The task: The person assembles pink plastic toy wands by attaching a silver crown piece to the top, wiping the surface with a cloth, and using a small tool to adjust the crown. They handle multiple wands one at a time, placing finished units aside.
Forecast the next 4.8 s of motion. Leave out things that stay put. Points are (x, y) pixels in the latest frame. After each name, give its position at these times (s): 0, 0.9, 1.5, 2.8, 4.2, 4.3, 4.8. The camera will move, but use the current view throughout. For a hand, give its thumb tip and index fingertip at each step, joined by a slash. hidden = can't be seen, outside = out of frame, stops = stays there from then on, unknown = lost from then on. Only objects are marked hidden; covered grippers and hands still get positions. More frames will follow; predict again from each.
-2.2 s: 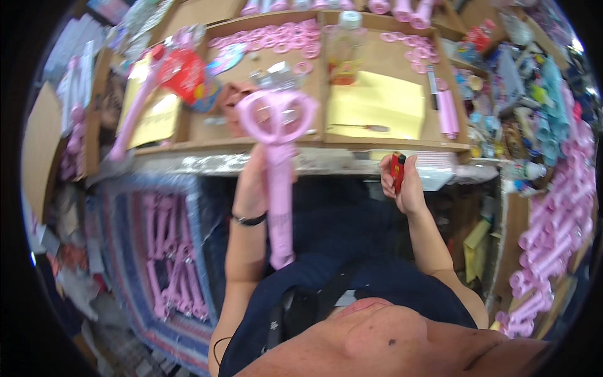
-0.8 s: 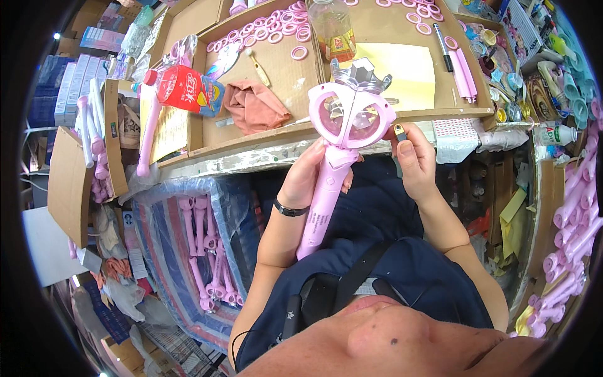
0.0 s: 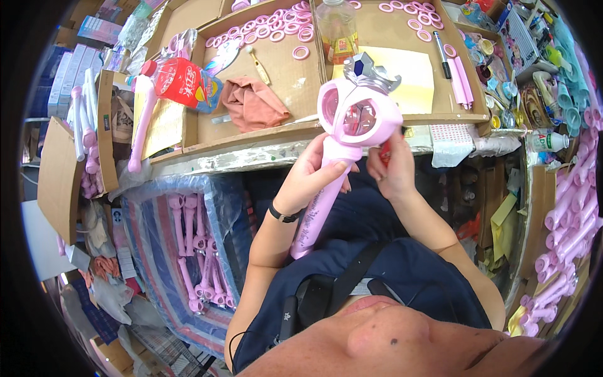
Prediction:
pink toy wand with silver crown: (339, 156) (339, 146) (336, 142) (335, 142) (301, 156) (289, 155) (272, 173)
red lighter: (387, 151) (407, 143) (402, 133) (434, 127) hidden hidden hidden
left hand: (344, 165)/(344, 132) (345, 155)/(330, 116) (338, 149)/(322, 112) (328, 147)/(334, 121) (308, 169)/(288, 130) (296, 167)/(276, 130) (276, 175)/(252, 131)
right hand: (396, 124)/(371, 128) (398, 144)/(399, 135) (388, 135)/(403, 123) (434, 122)/(426, 112) (355, 87)/(345, 62) (379, 96)/(373, 84) (391, 156)/(390, 137)

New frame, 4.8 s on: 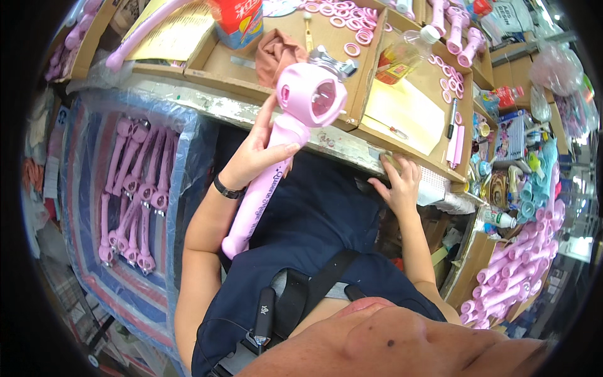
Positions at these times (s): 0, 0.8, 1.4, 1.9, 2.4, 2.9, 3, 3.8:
pink toy wand with silver crown: (286, 143) (305, 172) (303, 171) (305, 172) stops
small metal blade with yellow grip: (380, 155) (408, 144) (362, 131) (367, 125) (345, 141) (367, 130) (373, 131) (373, 128)
left hand: (297, 148)/(282, 91) (314, 187)/(302, 127) (313, 185)/(296, 124) (316, 188)/(300, 131) stops
right hand: (378, 176)/(388, 160) (408, 149)/(409, 150) (373, 142)/(377, 132) (371, 134)/(376, 124) (368, 142)/(368, 133) (373, 135)/(376, 126) (371, 139)/(373, 131) (377, 130)/(380, 120)

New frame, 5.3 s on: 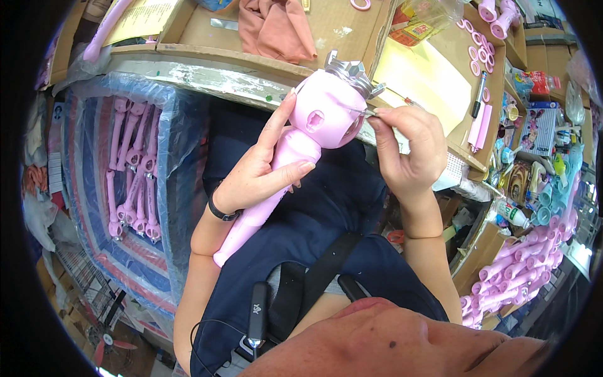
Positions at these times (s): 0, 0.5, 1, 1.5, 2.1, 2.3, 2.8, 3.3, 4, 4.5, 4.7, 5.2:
small metal blade with yellow grip: (363, 112) (349, 126) (361, 116) (372, 108) (354, 120) (349, 126) (367, 110) (365, 121) (377, 113) (351, 124) stops
right hand: (372, 121)/(382, 112) (364, 132)/(366, 126) (373, 128)/(373, 120) (380, 122)/(382, 112) (371, 130)/(372, 122) (371, 130)/(371, 123) (373, 127)/(376, 120) (378, 127)/(380, 120) (385, 124)/(394, 120) (367, 131)/(369, 127) stops

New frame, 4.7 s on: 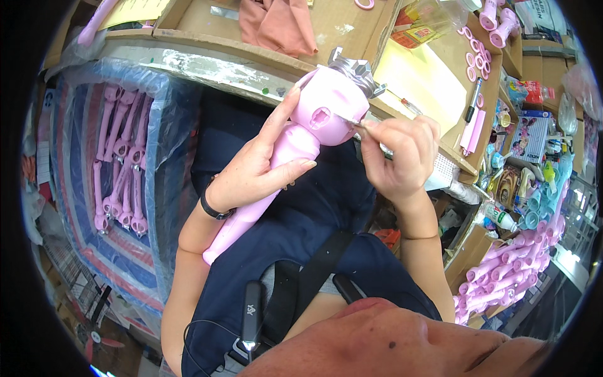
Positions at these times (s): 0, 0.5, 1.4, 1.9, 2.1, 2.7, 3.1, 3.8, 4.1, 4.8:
pink toy wand with silver crown: (294, 148) (294, 149) (294, 149) (279, 145) (275, 142) (278, 146) (287, 147) (292, 149) stops
small metal blade with yellow grip: (351, 122) (351, 123) (355, 119) (444, 193) (453, 205) (391, 201) (394, 152) (366, 104) (354, 126) (347, 125)
left hand: (304, 164)/(291, 86) (307, 168)/(296, 95) (305, 166)/(293, 87) (285, 157)/(274, 86) (283, 153)/(271, 81) (286, 156)/(271, 83) (299, 162)/(286, 86) (303, 167)/(293, 89) stops
right hand: (368, 128)/(373, 124) (368, 129)/(373, 125) (373, 124)/(380, 121) (444, 199)/(444, 197) (454, 207)/(454, 206) (394, 201)/(392, 199) (385, 151)/(394, 147) (371, 119)/(377, 117) (368, 126)/(367, 126) (365, 129)/(364, 126)

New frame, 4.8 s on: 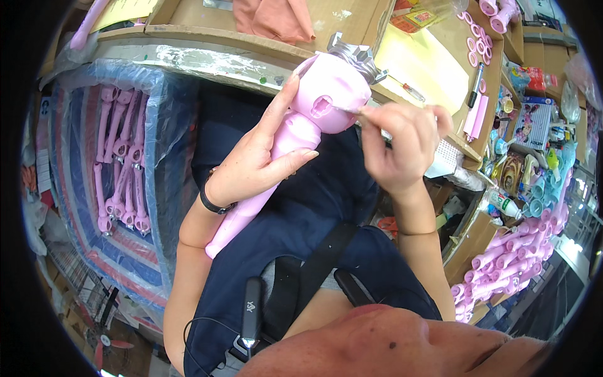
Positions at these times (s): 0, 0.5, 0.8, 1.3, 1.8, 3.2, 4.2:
small metal blade with yellow grip: (349, 111) (360, 99) (369, 106) (354, 107) (401, 80) (347, 108) (357, 112)
right hand: (367, 115)/(367, 112) (374, 112)/(374, 109) (375, 110)/(376, 109) (369, 111)/(368, 110) (404, 94)/(413, 89) (364, 116)/(370, 114) (364, 110)/(371, 105)

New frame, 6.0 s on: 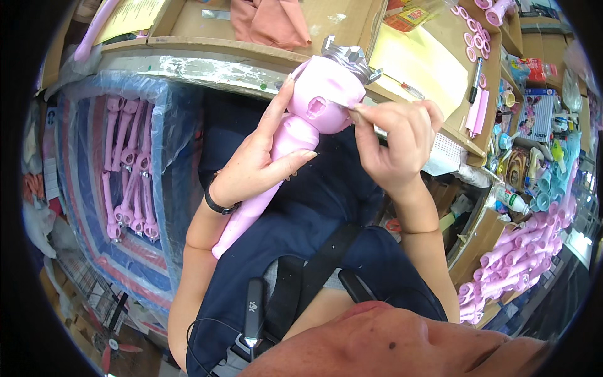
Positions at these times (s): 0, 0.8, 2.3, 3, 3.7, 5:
pink toy wand with silver crown: (293, 140) (293, 141) (275, 139) (280, 140) (284, 139) (206, 96)
small metal blade with yellow grip: (345, 107) (340, 110) (480, 191) (454, 203) (408, 126) (389, 123)
left hand: (306, 158)/(287, 83) (306, 158)/(285, 83) (286, 144)/(266, 73) (289, 150)/(269, 77) (295, 153)/(276, 76) (143, 117)/(162, 51)
right hand: (364, 109)/(373, 105) (357, 113)/(364, 110) (477, 195)/(477, 195) (461, 203)/(463, 202) (398, 130)/(403, 131) (253, 176)/(246, 142)

